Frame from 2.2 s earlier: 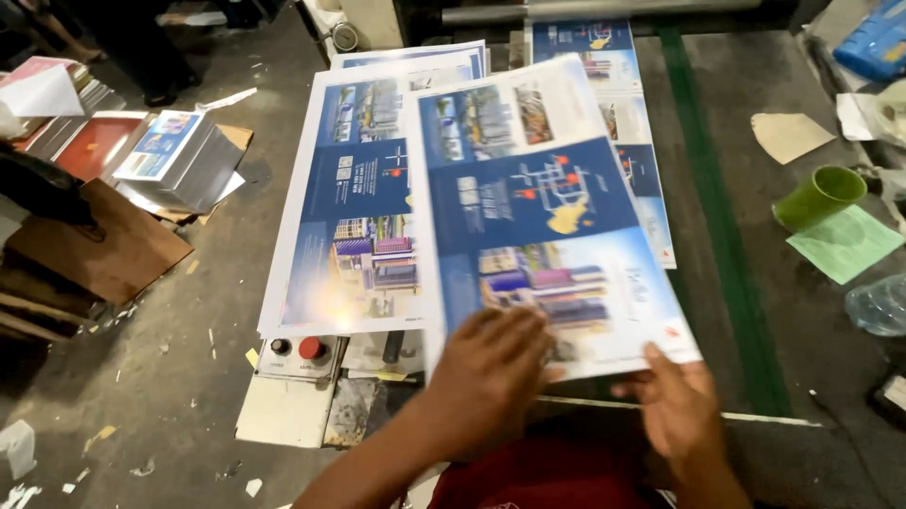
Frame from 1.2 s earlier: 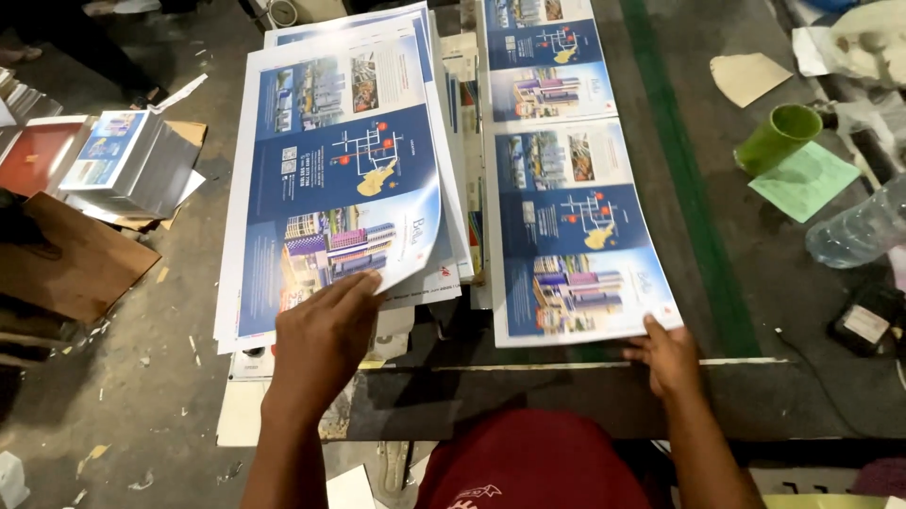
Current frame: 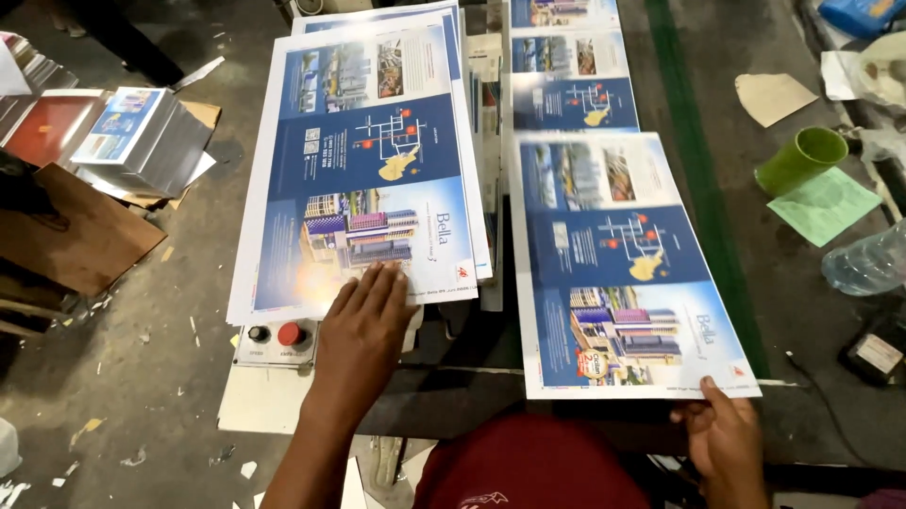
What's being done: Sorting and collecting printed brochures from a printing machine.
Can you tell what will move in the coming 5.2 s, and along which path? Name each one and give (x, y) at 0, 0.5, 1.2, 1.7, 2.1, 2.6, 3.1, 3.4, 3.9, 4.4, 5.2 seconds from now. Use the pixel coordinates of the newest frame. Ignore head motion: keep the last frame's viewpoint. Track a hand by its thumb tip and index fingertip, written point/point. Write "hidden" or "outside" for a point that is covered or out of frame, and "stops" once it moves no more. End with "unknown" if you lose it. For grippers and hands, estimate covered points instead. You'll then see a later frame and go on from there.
blue brochure sheet with map: (620, 252) (590, 256) (573, 66) (573, 66) (573, 66) (573, 66) (573, 66) (573, 66) hidden hidden hidden
blue brochure sheet with map: (368, 156) (366, 157) (463, 187) (591, 235) (593, 268) (600, 219) (602, 88) stops
blue brochure sheet with map: hidden hidden (293, 166) (293, 166) (355, 157) (378, 150) (483, 192) (560, 232) (606, 275) (594, 225) (628, 109)
blue brochure sheet with map: hidden hidden hidden hidden hidden (330, 180) (330, 180) (330, 180) (397, 156) (394, 151) (534, 226)
left hand: (411, 307)/(401, 275) (398, 311)/(394, 288) (523, 354)/(531, 310) (417, 327)/(395, 273) (378, 290)/(378, 273) (365, 282)/(365, 260) (537, 359)/(546, 321) (433, 324)/(417, 281) (392, 293)/(392, 275) (362, 278)/(365, 258) (441, 322)/(438, 293)
right hand: (709, 380)/(704, 363) (656, 369)/(654, 356) (588, 347)/(571, 318) (691, 371)/(685, 351) (678, 388)/(673, 375) (662, 337)/(655, 330) (579, 328)/(564, 309) (674, 354)/(669, 335) (681, 402)/(677, 388) (647, 335)/(641, 326) (648, 350)/(639, 341)

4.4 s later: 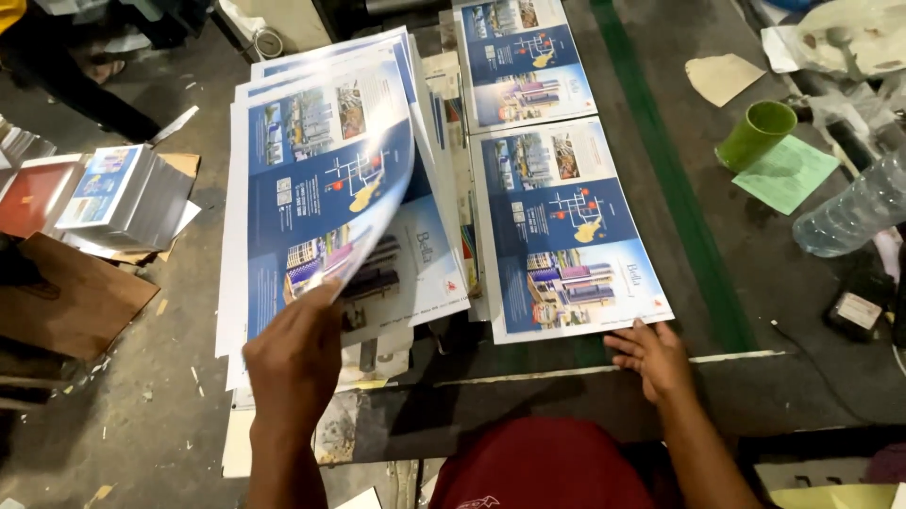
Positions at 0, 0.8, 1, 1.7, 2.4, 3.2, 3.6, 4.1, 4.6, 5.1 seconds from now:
blue brochure sheet with map: (563, 223) (535, 123) (535, 123) (535, 123) (535, 123) hidden hidden hidden hidden hidden
blue brochure sheet with map: (326, 191) (494, 236) (546, 245) (565, 241) (514, 89) (514, 89) (514, 89) (514, 89) (514, 89) hidden
blue brochure sheet with map: (418, 262) (418, 262) (418, 262) (336, 203) (462, 212) (588, 274) (568, 231) (501, 84) stops
blue brochure sheet with map: hidden hidden hidden hidden (277, 208) (327, 193) (327, 197) (420, 231) (547, 244) (567, 269)
blue brochure sheet with map: hidden hidden hidden hidden hidden hidden hidden (271, 217) (271, 217) (334, 194)
left hand: (339, 307)/(338, 288) (423, 340)/(416, 311) (399, 343)/(374, 297) (370, 326)/(369, 300) (536, 363)/(534, 320) (371, 311)/(370, 293) (371, 304)/(369, 290) (552, 361)/(546, 329) (405, 347)/(374, 297) (373, 306)/(374, 293)
right hand: (638, 323)/(633, 314) (636, 338)/(627, 330) (668, 357)/(658, 346) (640, 338)/(637, 324) (571, 323)/(559, 303) (674, 378)/(670, 366) (634, 319)/(630, 312) (591, 339)/(572, 320) (693, 352)/(681, 338) (667, 378)/(659, 371)

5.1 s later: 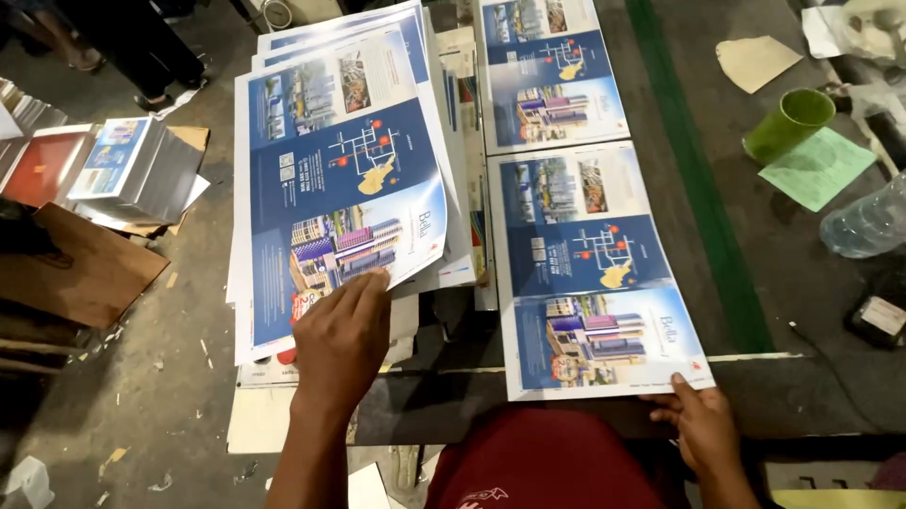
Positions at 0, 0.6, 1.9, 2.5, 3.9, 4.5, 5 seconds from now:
blue brochure sheet with map: (587, 262) (542, 40) (542, 40) (542, 40) hidden hidden hidden
blue brochure sheet with map: (344, 170) (365, 181) (591, 262) (551, 41) stops
brochure sheet with photo grid: hidden hidden (349, 177) (391, 212) (580, 241) (573, 64) (573, 64)
brochure sheet with photo grid: hidden hidden hidden (259, 195) (341, 162) (451, 222) (569, 256)
left hand: (379, 289)/(381, 276) (425, 305)/(424, 289) (386, 298)/(386, 274) (438, 325)/(447, 293) (375, 276)/(375, 261) (531, 360)/(530, 324) (413, 301)/(372, 251)
right hand: (675, 376)/(667, 368) (638, 333)/(641, 315) (673, 377)/(669, 363) (620, 333)/(615, 312) (649, 340)/(645, 328) (578, 337)/(558, 327) (683, 365)/(676, 359)

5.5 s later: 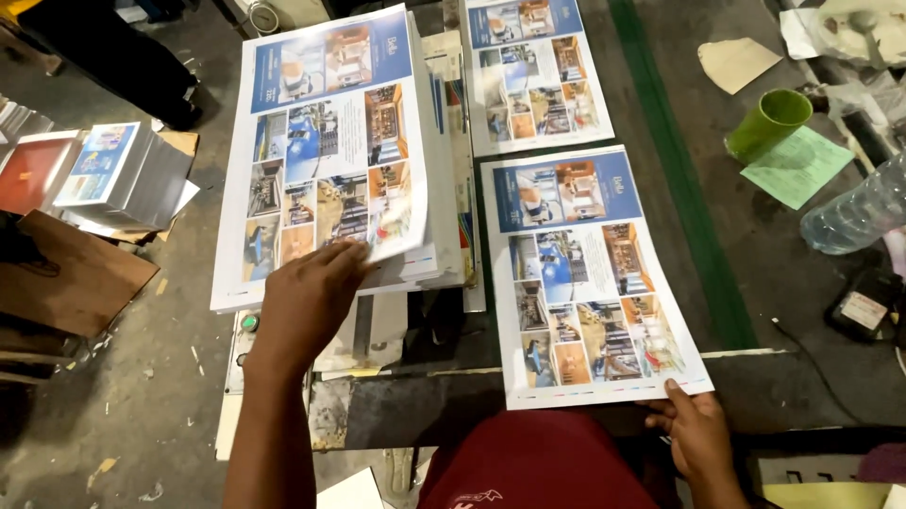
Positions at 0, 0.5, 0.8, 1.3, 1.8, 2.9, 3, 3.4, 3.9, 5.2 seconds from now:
brochure sheet with photo grid: (583, 269) (563, 201) (511, 6) (511, 6) (511, 6) (511, 6) (511, 6) (511, 6) hidden hidden
brochure sheet with photo grid: (328, 148) (311, 149) (379, 201) (517, 241) (581, 271) (578, 133) stops
brochure sheet with photo grid: hidden (398, 231) (398, 231) (398, 231) (328, 156) (461, 211) (488, 214) (599, 261) (565, 244) (485, 70)
left hand: (364, 268)/(366, 250) (340, 256)/(338, 250) (475, 326)/(470, 305) (401, 287)/(393, 276) (370, 277)/(365, 257) (543, 369)/(533, 332) (450, 375)/(427, 340) (222, 363)/(201, 368) (241, 360)/(242, 362) (251, 362)/(232, 360)
right hand: (669, 383)/(662, 372) (637, 303)/(634, 292) (569, 334)/(556, 310) (651, 339)/(640, 334) (669, 382)/(661, 376) (582, 312)/(570, 293) (625, 317)/(614, 301) (691, 373)/(687, 359) (639, 341)/(636, 328) (660, 342)/(668, 328)

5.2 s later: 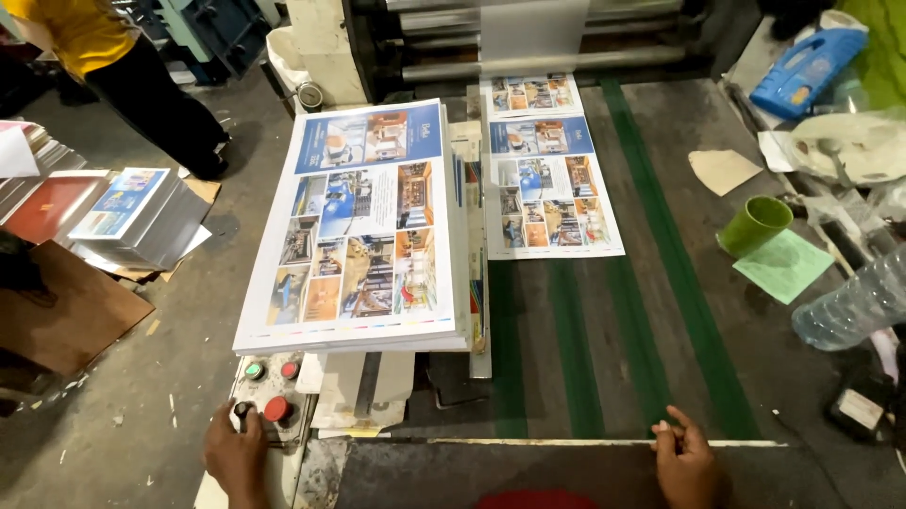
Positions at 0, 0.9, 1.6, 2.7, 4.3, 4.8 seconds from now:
left hand: (251, 409)/(233, 404) (244, 414)/(217, 405) (201, 326)/(234, 337) (192, 436)/(200, 448) (200, 434)/(206, 445) (203, 431)/(210, 442)
right hand: (663, 425)/(670, 412) (669, 420)/(675, 409) (683, 432)/(700, 429) (642, 448)/(640, 432) (791, 401)/(800, 439) outside

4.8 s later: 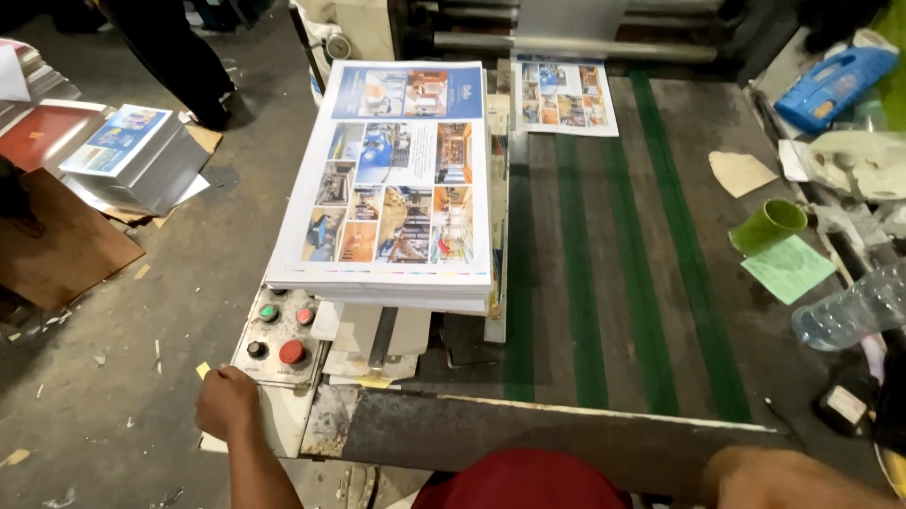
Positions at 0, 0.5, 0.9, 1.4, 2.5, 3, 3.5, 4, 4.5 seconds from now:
right hand: (856, 479)/outside (573, 391)/(562, 364) (572, 403)/(573, 392) (571, 408)/(569, 400) stops

